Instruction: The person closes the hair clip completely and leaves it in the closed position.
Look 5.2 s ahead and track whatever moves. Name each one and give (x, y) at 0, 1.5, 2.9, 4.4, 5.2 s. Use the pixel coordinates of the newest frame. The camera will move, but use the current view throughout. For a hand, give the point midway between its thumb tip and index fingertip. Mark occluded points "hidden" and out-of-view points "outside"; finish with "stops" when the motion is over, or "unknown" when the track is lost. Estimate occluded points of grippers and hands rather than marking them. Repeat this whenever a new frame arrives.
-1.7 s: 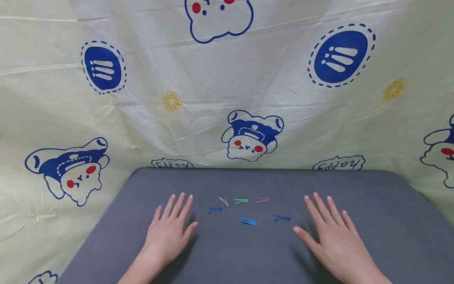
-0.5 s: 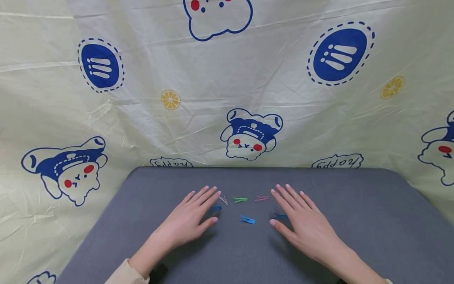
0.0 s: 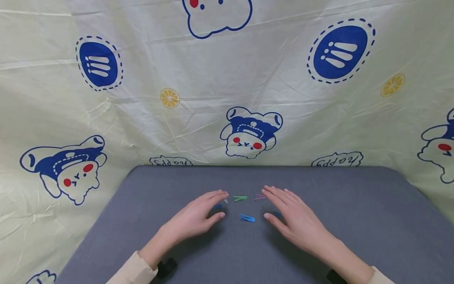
left hand: (235, 204) (242, 212) (242, 215) (240, 213) (241, 210)
right hand: (269, 203) (260, 211) (258, 219) (257, 215) (259, 211)

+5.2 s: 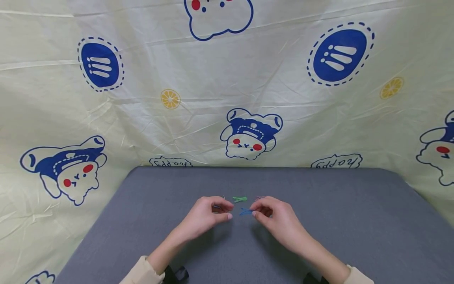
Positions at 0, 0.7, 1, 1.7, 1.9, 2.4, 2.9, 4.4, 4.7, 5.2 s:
blue snap hair clip: (248, 212) (253, 216) (255, 220) (257, 225) (256, 225) (251, 227) stops
left hand: (241, 211) (244, 216) (246, 221) (248, 227) (249, 226) (252, 227) stops
right hand: (259, 212) (266, 216) (268, 220) (269, 224) (270, 225) (265, 226) (262, 229) stops

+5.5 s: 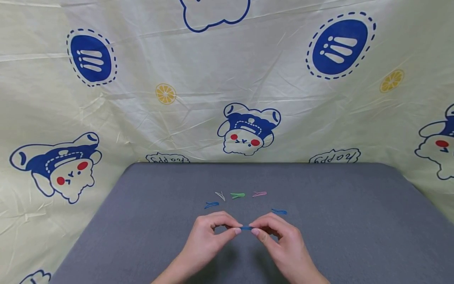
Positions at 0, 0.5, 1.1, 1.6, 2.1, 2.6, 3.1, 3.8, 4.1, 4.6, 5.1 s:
blue snap hair clip: (246, 228) (246, 233) (243, 236) (242, 233) (238, 228) (233, 222) (229, 216) (223, 213) (221, 212) (217, 214) (217, 215)
left hand: (250, 227) (250, 232) (247, 233) (246, 228) (241, 225) (237, 220) (231, 215) (226, 211) (224, 212) (221, 213) (220, 215)
right hand: (259, 226) (257, 229) (255, 233) (252, 232) (249, 228) (245, 222) (239, 217) (234, 214) (232, 214) (229, 214) (229, 216)

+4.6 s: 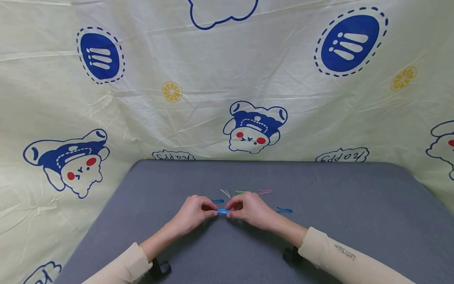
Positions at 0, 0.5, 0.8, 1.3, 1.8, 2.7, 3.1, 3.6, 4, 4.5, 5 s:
left hand: (226, 211) (226, 213) (225, 213) (224, 213) (224, 214) (224, 202) (224, 192) (224, 188) (222, 188) stops
right hand: (235, 212) (234, 213) (234, 214) (235, 214) (234, 214) (240, 201) (239, 194) stops

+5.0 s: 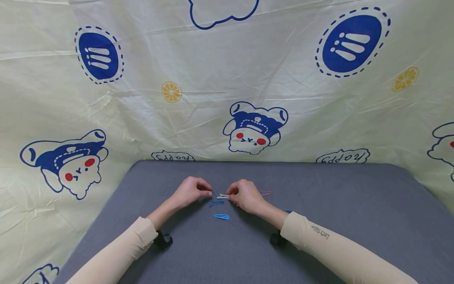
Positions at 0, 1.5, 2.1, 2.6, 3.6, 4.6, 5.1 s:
white snap hair clip: (224, 196) (235, 194) (244, 197) (248, 200) (259, 214) (260, 229) (260, 229)
left hand: (220, 191) (227, 194) (234, 198) (240, 202) (248, 216) (256, 228) (259, 229)
right hand: (236, 196) (247, 194) (256, 196) (262, 201) (274, 211) (274, 226) (274, 225)

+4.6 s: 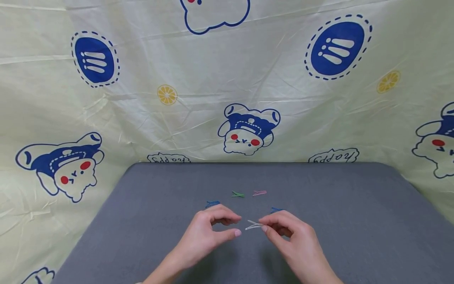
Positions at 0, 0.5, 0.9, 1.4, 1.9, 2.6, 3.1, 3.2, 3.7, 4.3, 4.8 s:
right hand: (268, 222) (268, 221) (264, 226) (263, 227) (262, 227) (261, 224) (261, 227) (261, 228) (260, 226) (261, 225) (257, 225)

